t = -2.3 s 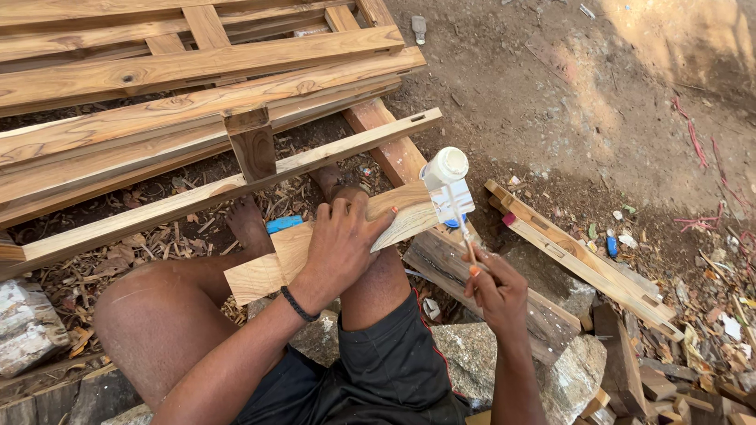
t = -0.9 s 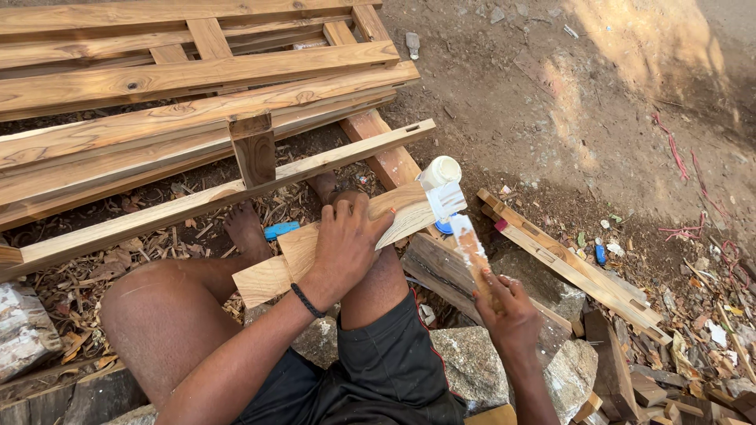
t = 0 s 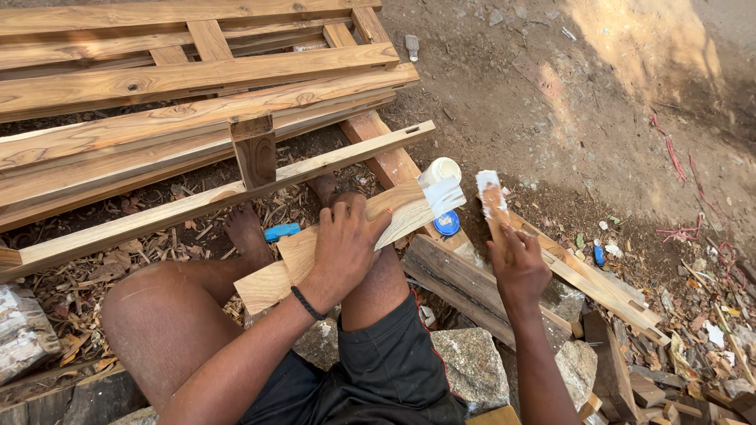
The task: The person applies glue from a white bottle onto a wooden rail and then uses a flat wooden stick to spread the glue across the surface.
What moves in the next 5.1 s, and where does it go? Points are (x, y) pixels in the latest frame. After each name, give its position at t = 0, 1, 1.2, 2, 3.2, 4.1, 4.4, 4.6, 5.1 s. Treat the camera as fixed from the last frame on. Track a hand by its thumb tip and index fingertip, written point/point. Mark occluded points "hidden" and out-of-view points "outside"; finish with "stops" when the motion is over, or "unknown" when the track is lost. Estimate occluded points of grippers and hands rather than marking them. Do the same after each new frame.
short wooden rail with tenons: (350, 240) (350, 245) (352, 240) (364, 232) (336, 236) (312, 204) (271, 188) (232, 187) (300, 215)
flat wooden glue spreader stick: (497, 217) (484, 229) (497, 222) (501, 235) (480, 177) (459, 177) (454, 177) (468, 189) (441, 216)
left hand: (374, 246)/(388, 211) (375, 248)/(386, 215) (376, 247)/(383, 212) (401, 259)/(363, 186) (360, 247)/(326, 201) (329, 205)/(290, 172) (306, 207)/(276, 183) (255, 197)/(216, 178) (293, 221)/(272, 206)
right hand: (489, 243)/(505, 226) (482, 258)/(495, 239) (488, 252)/(506, 236) (489, 265)/(502, 253) (472, 195)/(474, 185) (461, 177)/(462, 182) (460, 176)/(466, 183) (470, 186)/(470, 197) (449, 213)/(439, 216)

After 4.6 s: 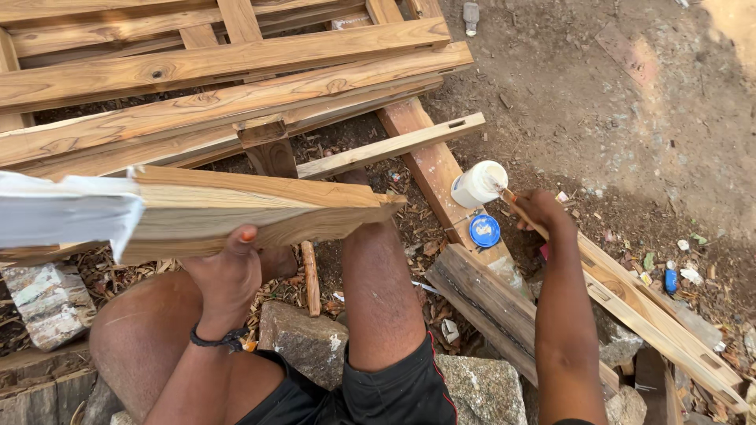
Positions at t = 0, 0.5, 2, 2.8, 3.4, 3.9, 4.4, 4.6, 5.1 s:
short wooden rail with tenons: (230, 216) (305, 243) (347, 271) (359, 272) (345, 262) (345, 265) (342, 265) (347, 266) (348, 268)
flat wooden glue spreader stick: (513, 202) (478, 227) (435, 199) (459, 200) (486, 294) (446, 298) (448, 281) (475, 271) (490, 282)
left hand: (250, 231)/(217, 203) (295, 252)/(278, 229) (343, 297)/(339, 274) (375, 327)/(387, 243) (356, 299)/(392, 243) stops
right hand: (515, 199)/(514, 210) (486, 226)/(475, 227) (444, 223)/(433, 207) (461, 232)/(447, 208) (497, 314)/(483, 292) (453, 334)/(443, 326) (462, 318)/(448, 310) (477, 307)/(464, 299) (488, 320)/(500, 301)

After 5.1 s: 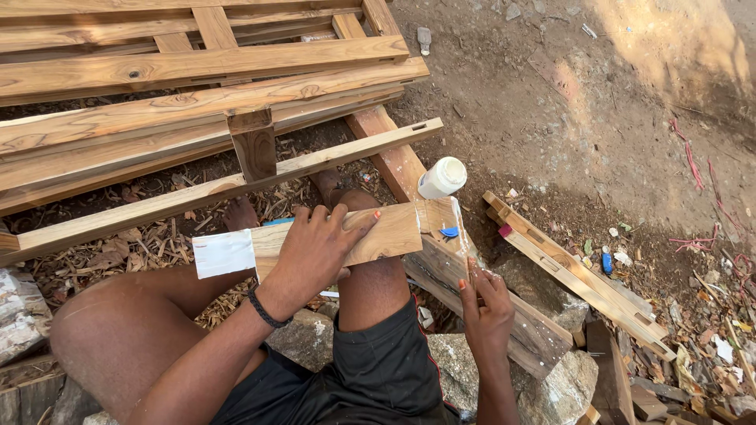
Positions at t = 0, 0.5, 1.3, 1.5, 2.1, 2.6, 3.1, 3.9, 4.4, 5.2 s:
short wooden rail with tenons: (335, 238) (340, 240) (344, 246) (348, 248) stops
flat wooden glue spreader stick: (464, 248) (445, 253) (455, 243) (449, 249) (478, 265) (455, 245) (465, 222) (484, 254) (444, 248) (473, 226)
left hand: (343, 275)/(377, 211) (343, 271)/(377, 215) (355, 250)/(386, 214) (357, 251)/(388, 217) (351, 253)/(382, 217) (357, 259)/(386, 220) (354, 259)/(382, 218) (365, 253)/(383, 216) (352, 257)/(381, 217) (352, 259)/(383, 219)
right hand: (465, 282)/(474, 265) (443, 289)/(455, 266) (454, 281)/(469, 263) (446, 289)/(460, 269) (463, 298)/(481, 279) (452, 286)/(466, 263) (460, 251)/(473, 231) (480, 284)/(494, 269) (444, 278)/(455, 258) (467, 259)/(482, 238)

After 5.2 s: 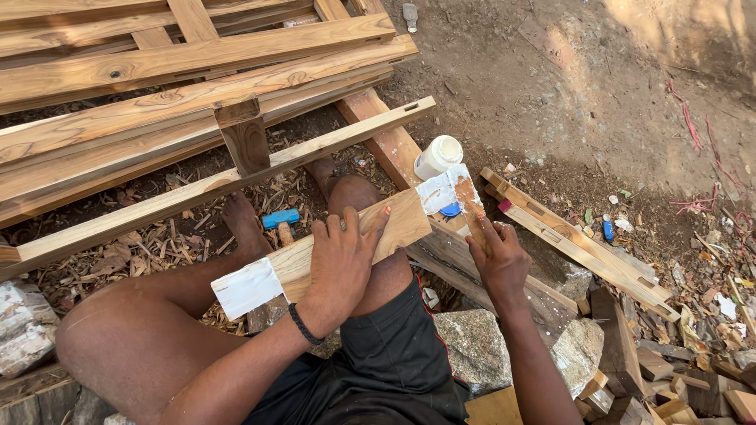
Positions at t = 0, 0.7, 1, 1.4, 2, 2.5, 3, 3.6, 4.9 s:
short wooden rail with tenons: (348, 246) (349, 242) (349, 241) (350, 241) (354, 243) (356, 243) (357, 240) (345, 230) (340, 239)
flat wooden glue spreader stick: (472, 210) (472, 223) (489, 220) (493, 206) (457, 150) (458, 155) (471, 184) (513, 193) (450, 252)
left hand: (355, 250)/(383, 208) (358, 248)/(388, 207) (357, 245)/(386, 206) (355, 245)/(387, 208) (365, 253)/(396, 211) (364, 252)/(398, 212) (365, 248)/(399, 212) (347, 251)/(386, 202) (348, 269)/(382, 208)
right hand: (469, 243)/(482, 221) (472, 252)/(482, 233) (483, 253)/(496, 232) (499, 236)/(503, 223) (466, 152)/(470, 162) (465, 155)/(468, 158) (471, 176)/(464, 178) (510, 207)/(506, 194) (466, 264)/(446, 260)

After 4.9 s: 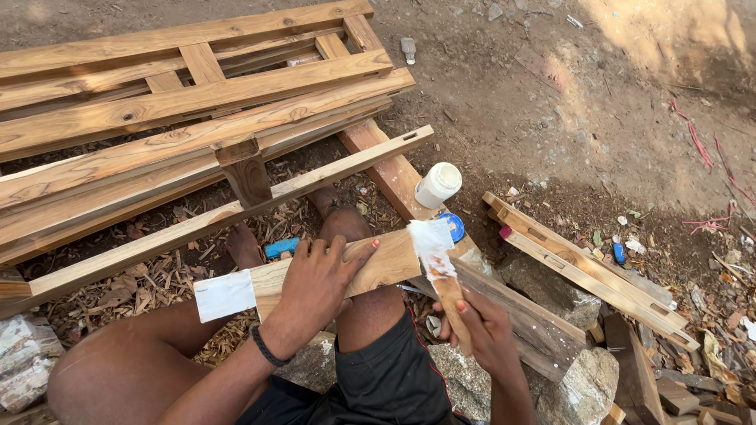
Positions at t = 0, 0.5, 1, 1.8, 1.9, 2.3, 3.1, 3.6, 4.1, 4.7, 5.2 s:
short wooden rail with tenons: (334, 273) (324, 257) (321, 250) (321, 251) (321, 250) (322, 253) (322, 249) (321, 246) (323, 248) (336, 258) (340, 257)
flat wooden glue spreader stick: (445, 284) (464, 290) (413, 267) (416, 260) (412, 259) (407, 269) (407, 284) (423, 270) (434, 271) (490, 277) (532, 266)
left hand: (343, 303)/(375, 241) (337, 292)/(352, 224) (326, 279)/(348, 222) (323, 279)/(346, 222) (324, 279)/(344, 222) (323, 280)/(345, 224) (322, 278)/(346, 221) (322, 274)/(344, 219) (324, 276)/(348, 219) (344, 286)/(378, 239) (360, 291)/(375, 245)
right hand: (461, 297)/(442, 292) (475, 314)/(456, 299) (425, 292)/(415, 281) (431, 286)/(423, 274) (423, 283)/(416, 269) (418, 297)/(421, 279) (424, 307)/(427, 291) (427, 301)/(429, 287) (435, 288)/(431, 277) (484, 308)/(470, 293) (530, 298)/(516, 277)

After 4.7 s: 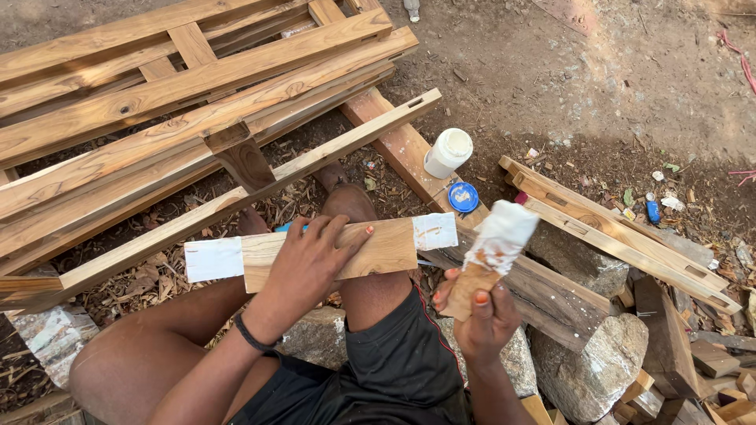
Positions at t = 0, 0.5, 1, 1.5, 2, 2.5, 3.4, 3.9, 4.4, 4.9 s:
short wooden rail with tenons: (327, 251) (332, 250) (324, 230) (336, 243) (332, 247) (334, 248) (331, 246) (329, 229) (324, 231) (329, 240)
flat wooden glue spreader stick: (487, 262) (534, 247) (566, 253) (462, 238) (448, 244) (447, 235) (502, 219) (502, 227) (468, 232) (442, 235)
left hand: (339, 279)/(368, 229) (356, 282)/(366, 236) (349, 248)/(347, 209) (368, 245)/(346, 223) (366, 247)/(345, 229) (368, 246)/(350, 227) (367, 252)/(348, 227) (373, 231)/(348, 177) (350, 234)/(330, 203) (362, 240)/(355, 204)
right hand: (481, 295)/(466, 280) (532, 282)/(517, 259) (548, 289)/(545, 262) (464, 271)/(477, 251) (449, 280)/(460, 260) (447, 273)/(460, 251) (495, 253)/(514, 237) (499, 257)/(506, 232) (473, 271)/(486, 250) (449, 272)/(458, 252)

